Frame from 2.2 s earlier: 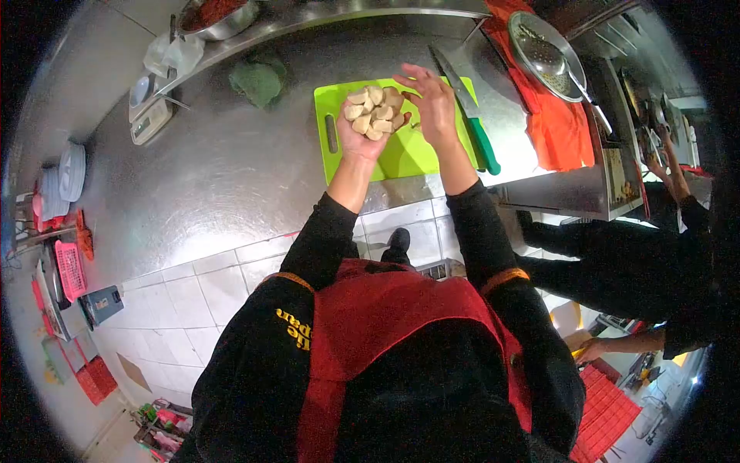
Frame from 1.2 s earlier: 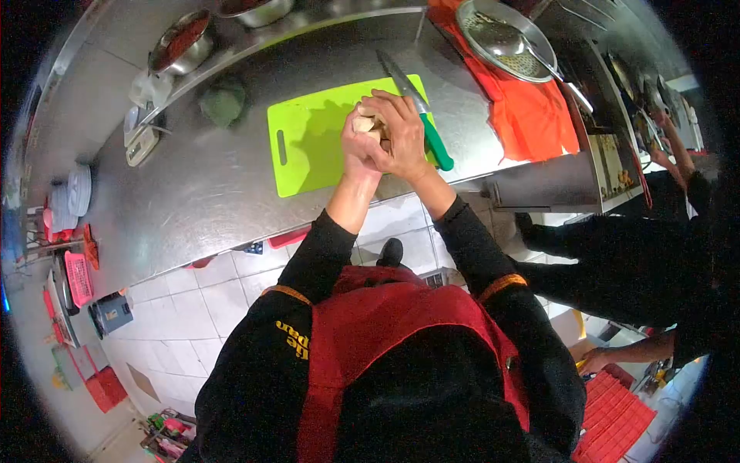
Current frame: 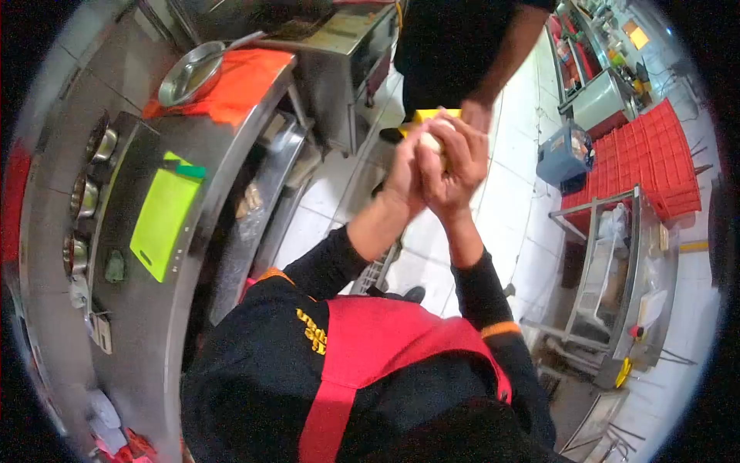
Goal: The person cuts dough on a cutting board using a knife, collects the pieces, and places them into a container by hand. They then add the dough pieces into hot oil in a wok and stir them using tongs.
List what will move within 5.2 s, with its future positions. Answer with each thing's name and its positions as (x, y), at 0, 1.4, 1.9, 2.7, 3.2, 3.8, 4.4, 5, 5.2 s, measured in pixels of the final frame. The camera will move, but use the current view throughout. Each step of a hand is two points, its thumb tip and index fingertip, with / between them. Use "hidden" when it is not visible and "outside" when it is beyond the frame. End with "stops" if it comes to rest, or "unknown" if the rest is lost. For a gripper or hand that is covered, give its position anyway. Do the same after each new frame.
handful of cut dough pieces: (432, 146) (612, 105) (583, 44) outside outside outside outside outside outside
left hand: (421, 124)/(450, 120) (609, 97)/(612, 101) (578, 37)/(581, 42) outside outside outside outside outside outside
right hand: (428, 147)/(437, 127) (614, 102)/(615, 100) (585, 43)/(584, 42) outside outside outside outside outside outside

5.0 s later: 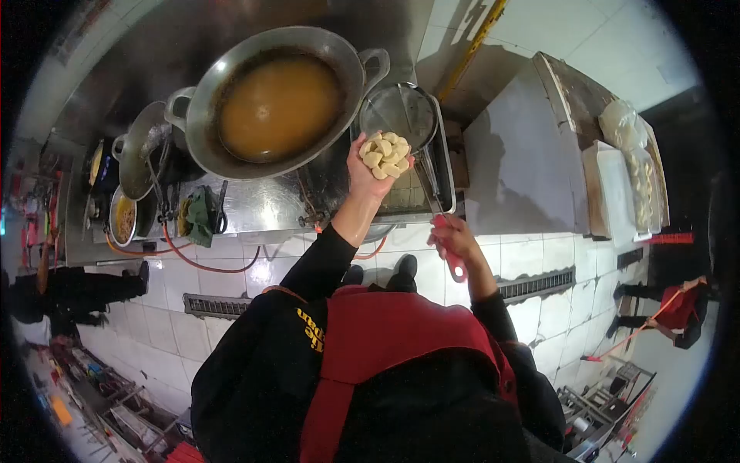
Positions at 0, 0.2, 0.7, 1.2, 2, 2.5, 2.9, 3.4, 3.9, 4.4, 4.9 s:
handful of cut dough pieces: (385, 155) (401, 139) (441, 147) (472, 127) (278, 112) hidden hidden hidden hidden hidden hidden
wire strainer with red handle: (405, 125) (432, 137) (446, 153) (469, 144) (316, 90) (287, 59) (276, 75) (295, 93) (291, 61) (446, 49) (396, 136)
left hand: (362, 135)/(381, 132) (379, 119)/(397, 119) (444, 123)/(437, 122) (438, 104)/(408, 71) (297, 321)/(295, 323) (288, 322)/(291, 322) (284, 316)/(288, 318) (291, 325)/(292, 323) (287, 306)/(283, 303) (294, 306)/(288, 310) (299, 289)/(301, 292)
right hand: (436, 230)/(433, 224) (481, 240)/(477, 233) (524, 250)/(515, 240) (543, 257)/(537, 243) (380, 165)/(377, 156) (378, 158)/(368, 136) (357, 147)/(349, 131) (382, 184)/(373, 165) (379, 175)/(366, 151) (441, 194)/(444, 180) (412, 234)/(411, 222)

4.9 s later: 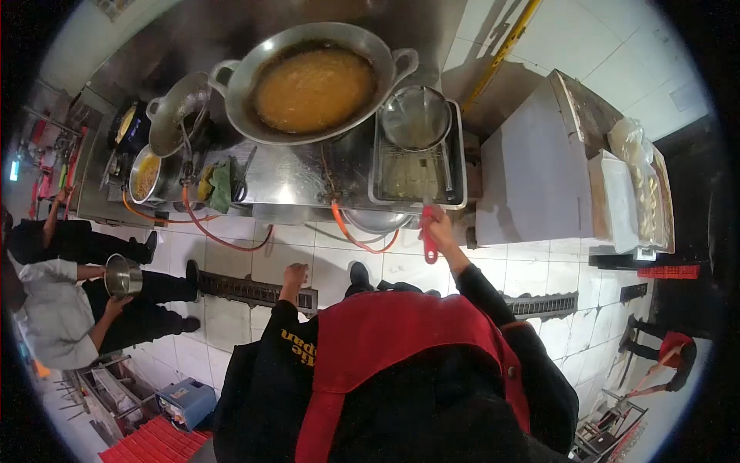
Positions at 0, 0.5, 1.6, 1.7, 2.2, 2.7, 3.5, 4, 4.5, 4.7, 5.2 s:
small handful of round dough balls: hidden hidden hidden hidden (649, 197) (677, 202) (434, 102) (351, 104) hidden hidden hidden
small handful of round dough balls: hidden hidden hidden hidden (651, 203) (664, 189) (433, 238) (386, 280) (416, 214) (410, 180) (349, 102)
left hand: (306, 265)/(308, 269) (366, 254)/(359, 258) (650, 206)/(653, 193) (647, 204)/(649, 192) (647, 210)/(646, 199) (673, 182)/(667, 186) (412, 232)/(421, 215) (359, 284)/(371, 266) (390, 219)/(411, 198) (388, 189)/(415, 161) (369, 234)/(376, 209)
right hand: (423, 217)/(423, 207) (509, 286)/(508, 278) (645, 209)/(650, 198) (649, 208)/(651, 198) (651, 206)/(651, 196) (677, 199)/(674, 188) (438, 117)/(425, 103) (356, 106)/(344, 103) (432, 216)/(411, 206) (420, 193)/(399, 177) (352, 103)/(342, 103)

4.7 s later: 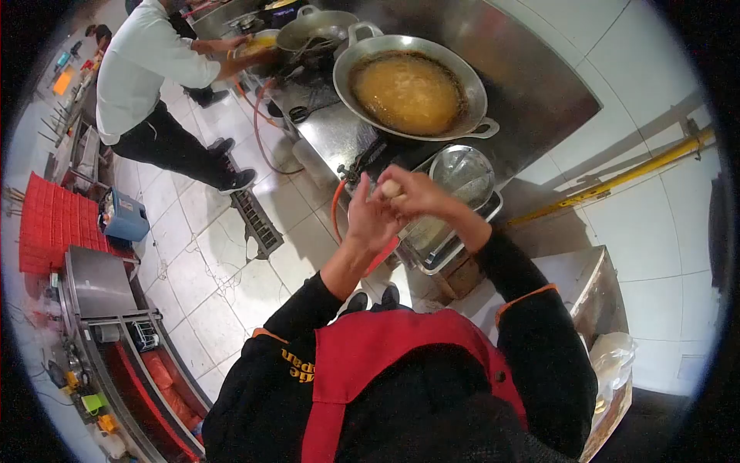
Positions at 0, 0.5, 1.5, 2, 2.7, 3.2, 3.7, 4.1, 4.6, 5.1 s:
small handful of round dough balls: (391, 190) (418, 120) hidden hidden hidden hidden hidden hidden hidden hidden
small handful of round dough balls: hidden hidden hidden hidden (593, 409) (600, 413) (606, 425) (622, 391) (484, 161) (421, 124)
small handful of round dough balls: hidden hidden hidden hidden hidden (596, 407) (608, 416) (611, 366) (435, 210) (345, 148)
left hand: (364, 175)/(405, 179) (326, 193)/(350, 187) (582, 354)/(583, 357) (595, 423)/(604, 415) (582, 405)/(591, 395) (588, 413)/(599, 405) (606, 425)/(608, 414) (627, 351)/(616, 368) (439, 192)/(443, 182) (346, 133)/(352, 134)
right hand: (387, 204)/(385, 182) (419, 123)/(412, 117) (616, 391)/(626, 383) (581, 417)/(608, 402) (575, 421)/(598, 403) (588, 421)/(602, 409) (616, 422)/(614, 412) (627, 386)/(626, 375) (476, 167)/(487, 153) (417, 126)/(430, 119)

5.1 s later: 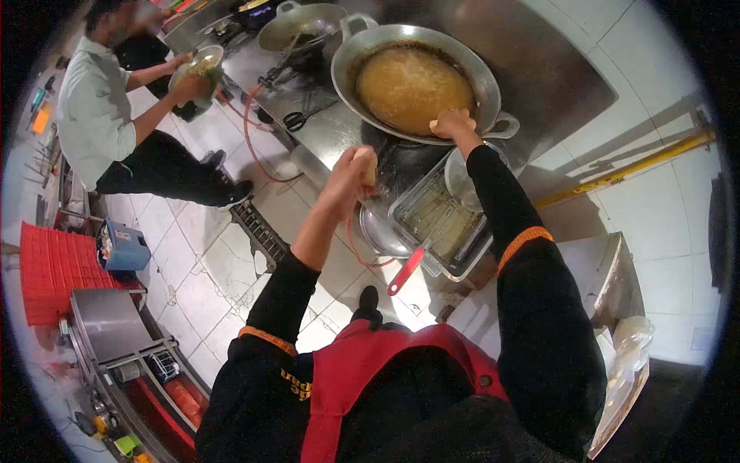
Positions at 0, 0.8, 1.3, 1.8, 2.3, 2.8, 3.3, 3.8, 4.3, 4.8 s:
small handful of round dough balls: (368, 169) (424, 124) hidden hidden hidden hidden hidden hidden hidden hidden
metal tongs: (468, 241) (468, 241) (470, 237) (529, 218) (436, 126) (435, 92) (453, 76) (426, 95) (445, 116) (433, 86)
left hand: (368, 153)/(372, 151) (437, 153)/(430, 134) (416, 290)/(403, 282) (382, 262)/(378, 261) (346, 260)/(346, 250) (282, 324)/(282, 325) (298, 315)/(297, 314) (300, 317)/(299, 317) (297, 306)/(298, 306) (294, 310)/(295, 311)
right hand: (433, 128)/(445, 118) (479, 246)/(481, 245) (462, 243)/(464, 244) (521, 235)/(529, 227) (466, 143)/(470, 134) (450, 96)/(451, 92) (468, 87)/(473, 81) (441, 105)/(444, 96) (482, 114)/(479, 107) (450, 89)/(453, 86)

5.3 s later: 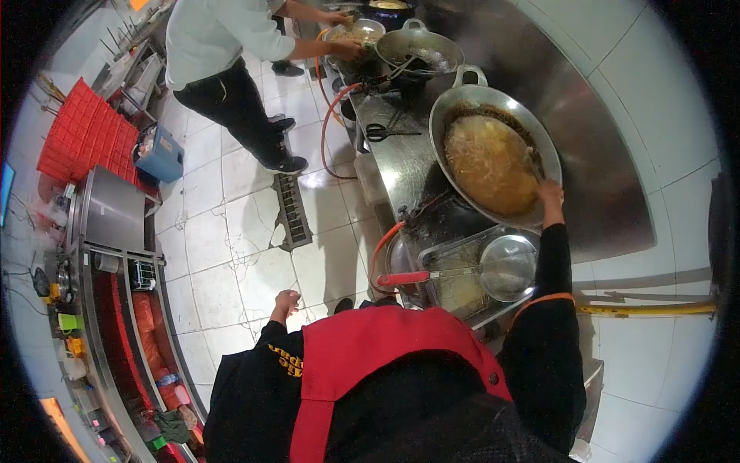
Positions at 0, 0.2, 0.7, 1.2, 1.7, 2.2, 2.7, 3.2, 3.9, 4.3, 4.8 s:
metal tongs: (536, 170) (524, 175) (501, 184) (508, 199) (502, 159) (527, 176) (505, 190) (510, 199) (503, 156) (516, 181) (526, 196)
left hand: (300, 295)/(299, 296) (300, 294)/(299, 293) (299, 292)/(299, 294) (297, 293)/(297, 295) (293, 304)/(292, 304) (295, 303)/(294, 304) (298, 293)/(298, 295) (293, 298)/(293, 302) (306, 224)/(299, 217) (374, 84)/(369, 64) (442, 77)/(434, 81)
right hand: (536, 185)/(546, 187) (527, 194)/(535, 188) (522, 201)/(521, 191) (531, 214)/(535, 207) (513, 172)/(516, 169) (532, 192)/(541, 186) (530, 209)/(531, 205) (537, 211)/(539, 205) (520, 180)/(524, 171) (532, 211)/(538, 194) (538, 232)/(545, 210)

